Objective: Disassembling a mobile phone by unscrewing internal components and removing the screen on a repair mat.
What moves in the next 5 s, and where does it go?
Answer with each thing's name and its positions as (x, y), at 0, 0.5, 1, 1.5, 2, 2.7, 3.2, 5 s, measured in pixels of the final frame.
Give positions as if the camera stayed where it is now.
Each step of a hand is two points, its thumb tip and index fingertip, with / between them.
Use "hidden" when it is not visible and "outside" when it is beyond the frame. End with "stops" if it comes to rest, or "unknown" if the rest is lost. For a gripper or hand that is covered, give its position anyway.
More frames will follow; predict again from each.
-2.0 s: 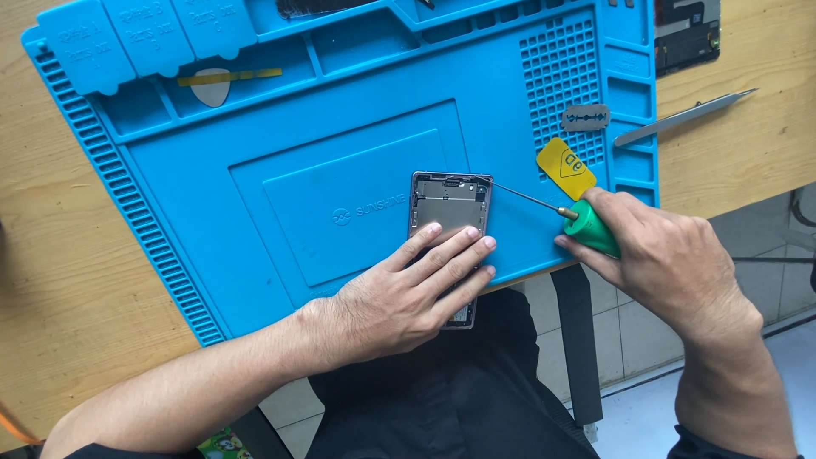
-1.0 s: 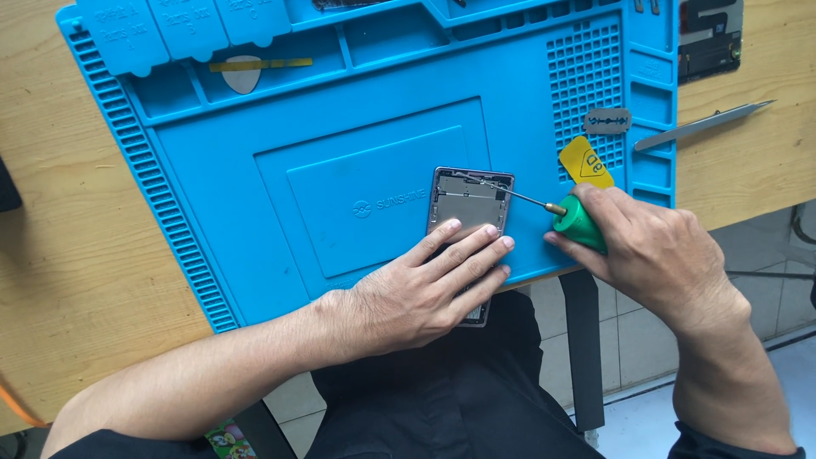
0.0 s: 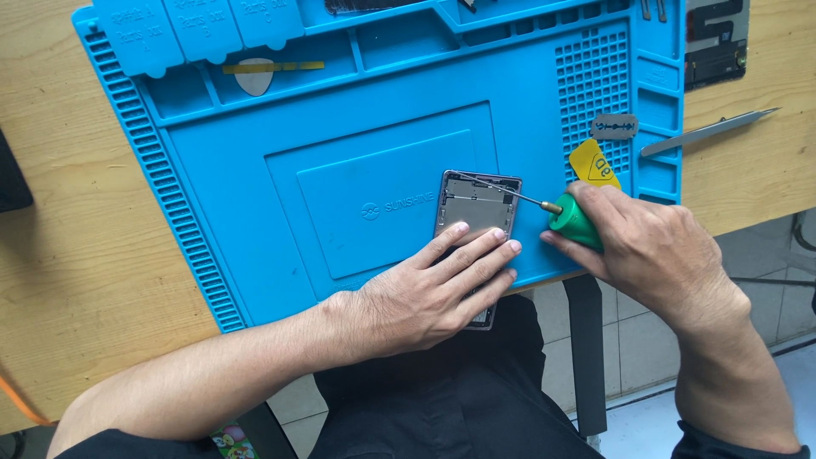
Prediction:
green electric rotary tool with metal rod: (576, 223) (569, 223) (566, 228) (559, 234) (580, 233) (620, 246) (625, 250) (672, 334)
purple phone chassis: (472, 246) (472, 246) (473, 246) (474, 245) (474, 243) (471, 245) (470, 245) (531, 201)
left hand: (479, 304)/(515, 272) (477, 305)/(515, 273) (475, 303)/(515, 273) (481, 299)/(515, 272) (478, 304)/(516, 272) (476, 306)/(515, 272) (478, 308)/(517, 273) (182, 255)/(182, 231)
right hand: (548, 249)/(574, 186) (543, 249)/(566, 188) (542, 251)/(562, 194) (538, 253)/(558, 206) (553, 263)/(574, 204) (587, 271)/(619, 216) (591, 275)/(625, 218) (643, 331)/(640, 273)

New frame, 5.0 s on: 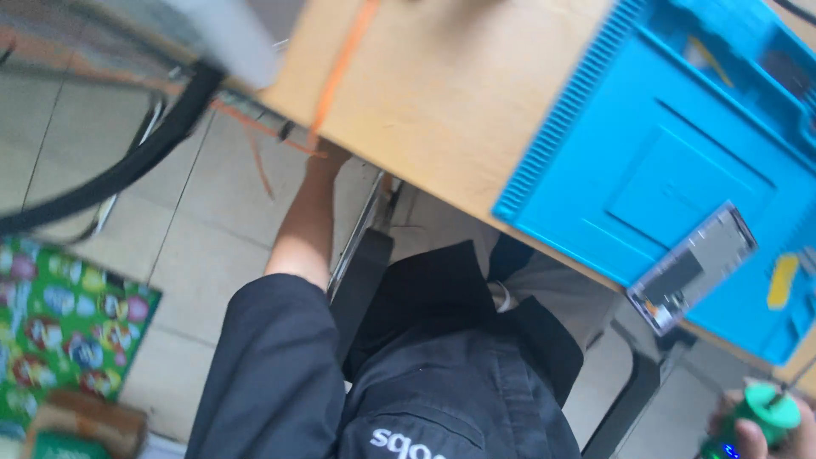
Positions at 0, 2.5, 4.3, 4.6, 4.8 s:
green electric rotary tool with metal rod: (760, 418) (711, 338) (675, 324) stops
right hand: (746, 401)/(743, 366) (689, 359)/(721, 323) (659, 345)/(686, 308) stops

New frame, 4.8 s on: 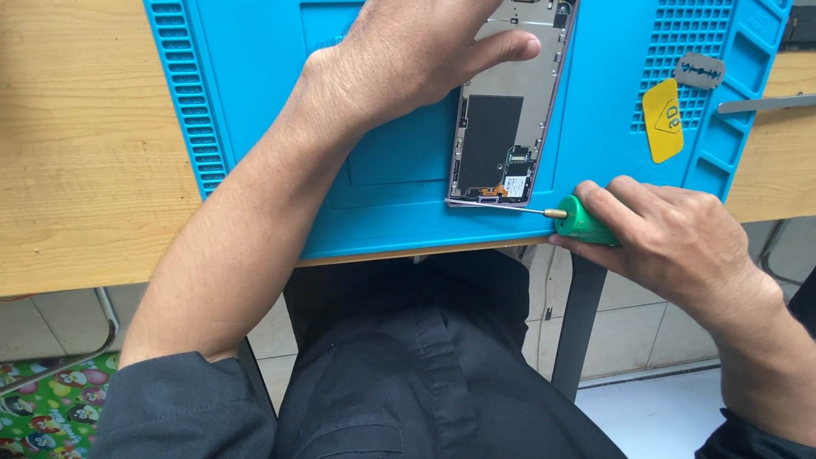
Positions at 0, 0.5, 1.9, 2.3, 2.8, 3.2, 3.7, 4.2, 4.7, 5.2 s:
green electric rotary tool with metal rod: (581, 222) (603, 245) (504, 338) (453, 369) (491, 315) (444, 324) (507, 321) (615, 279) (608, 227) (605, 220)
purple phone chassis: hidden (507, 96) (500, 105) (500, 105) (500, 105) (500, 105) (500, 105) (486, 101) (457, 111) (459, 110)
right hand: (566, 254)/(587, 194) (570, 279)/(585, 220) (496, 363)/(487, 317) (452, 403)/(437, 351) (485, 323)/(479, 296) (437, 339)/(436, 307) (505, 344)/(487, 292) (585, 309)/(604, 250) (578, 254)/(616, 200) (581, 249)/(616, 188)

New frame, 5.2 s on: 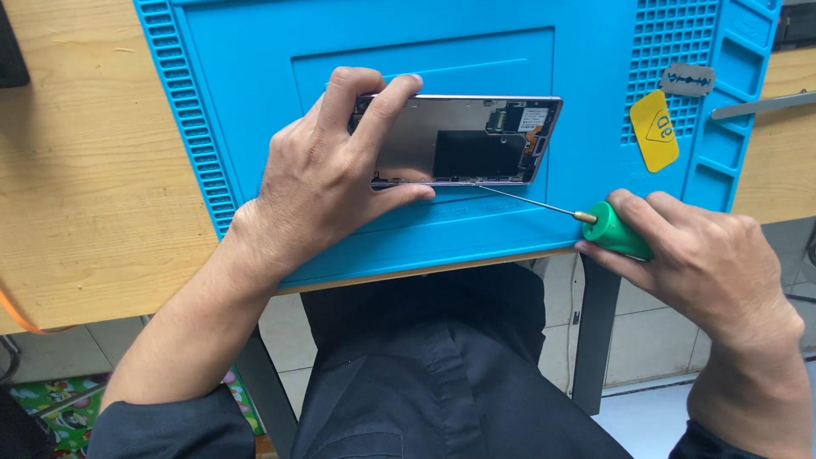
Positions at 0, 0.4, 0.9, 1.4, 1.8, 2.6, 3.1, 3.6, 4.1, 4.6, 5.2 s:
green electric rotary tool with metal rod: (612, 231) (619, 207) (599, 223) (580, 232) (569, 231) (532, 236) (537, 243) (520, 238) (508, 240) (506, 237) (520, 232)
purple phone chassis: (453, 140) (455, 140) (451, 143) (453, 143) (448, 143) (448, 143) (445, 146) (450, 147) (454, 148) (454, 152) (457, 158)
left hand: (439, 195)/(408, 83) (435, 193)/(411, 83) (392, 173)/(407, 71) (399, 180)/(408, 72) (386, 196)/(401, 69) (373, 203)/(390, 84) (367, 162)/(387, 90) (370, 159)/(391, 91) (370, 160)/(393, 92) (373, 163)/(392, 99) (377, 172)/(395, 117)
right hand: (589, 261)/(621, 199) (601, 240)/(623, 179) (582, 262)/(601, 192) (558, 266)/(584, 203) (546, 264)/(572, 198) (509, 267)/(536, 208) (511, 272)/(541, 216) (496, 267)/(526, 209) (482, 267)/(514, 210) (482, 266)/(507, 202) (503, 267)/(518, 192)

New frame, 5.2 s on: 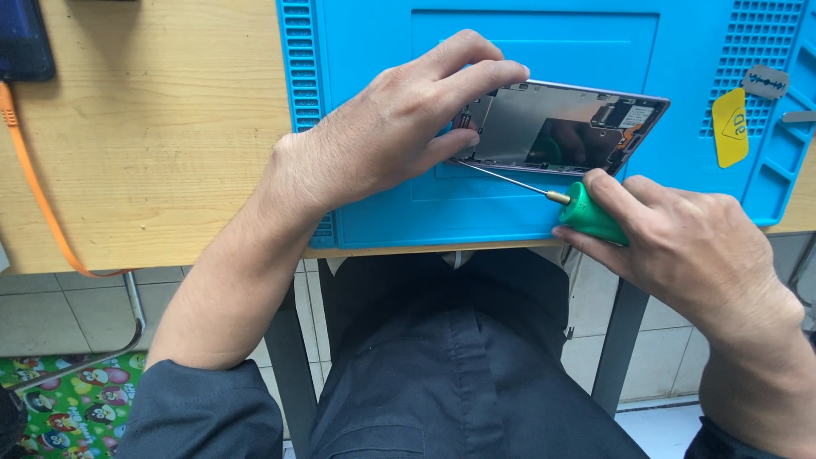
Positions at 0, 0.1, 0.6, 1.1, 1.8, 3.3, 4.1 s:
green electric rotary tool with metal rod: (589, 214) (589, 214) (585, 234) (592, 214) (566, 311) (568, 322) (642, 290)
purple phone chassis: (557, 128) (556, 127) (552, 125) (550, 123) (616, 61) stops
left hand: (474, 135)/(522, 73) (474, 135)/(520, 74) (471, 134)/(516, 70) (477, 135)/(513, 64) (280, 215)/(293, 232) (275, 246)/(279, 254) (256, 279)/(247, 271)
right hand: (567, 249)/(591, 175) (565, 249)/(591, 177) (555, 264)/(590, 204) (565, 247)/(595, 179) (542, 339)/(550, 291) (554, 352)/(551, 308) (620, 318)/(619, 269)

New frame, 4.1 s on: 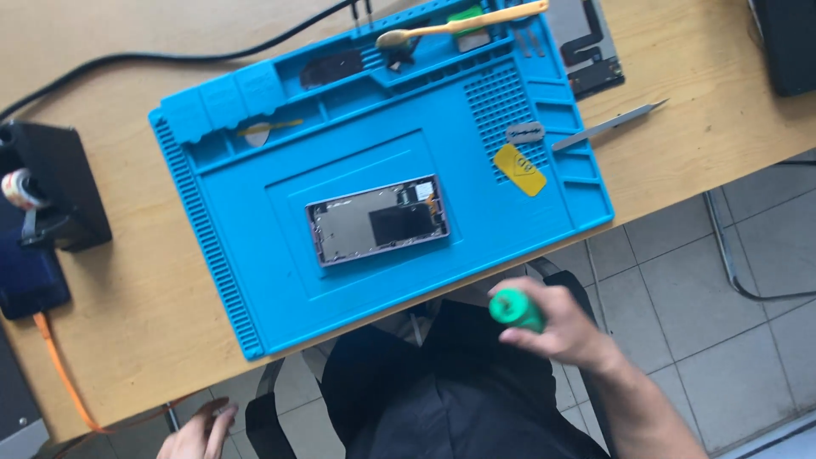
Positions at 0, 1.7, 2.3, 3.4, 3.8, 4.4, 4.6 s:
green electric rotary tool with metal rod: (516, 310) (731, 135) (732, 133) (476, 380) (429, 398) (444, 400) (448, 398)
phone screen panel with flex cable: (587, 41) (629, 29) (638, 26) (424, 246) stops
left hand: (239, 402)/(236, 398) (576, 49)/outside (582, 61)/outside (359, 301)/(335, 269) (406, 349)/(394, 313) (374, 249)/(390, 237) (387, 245)/(392, 236)
right hand: (504, 340)/(496, 298) (741, 131)/(789, 105) (747, 127)/(796, 99) (481, 362)/(454, 347) (423, 369)/(408, 377) (436, 377)/(421, 381) (441, 375)/(426, 381)

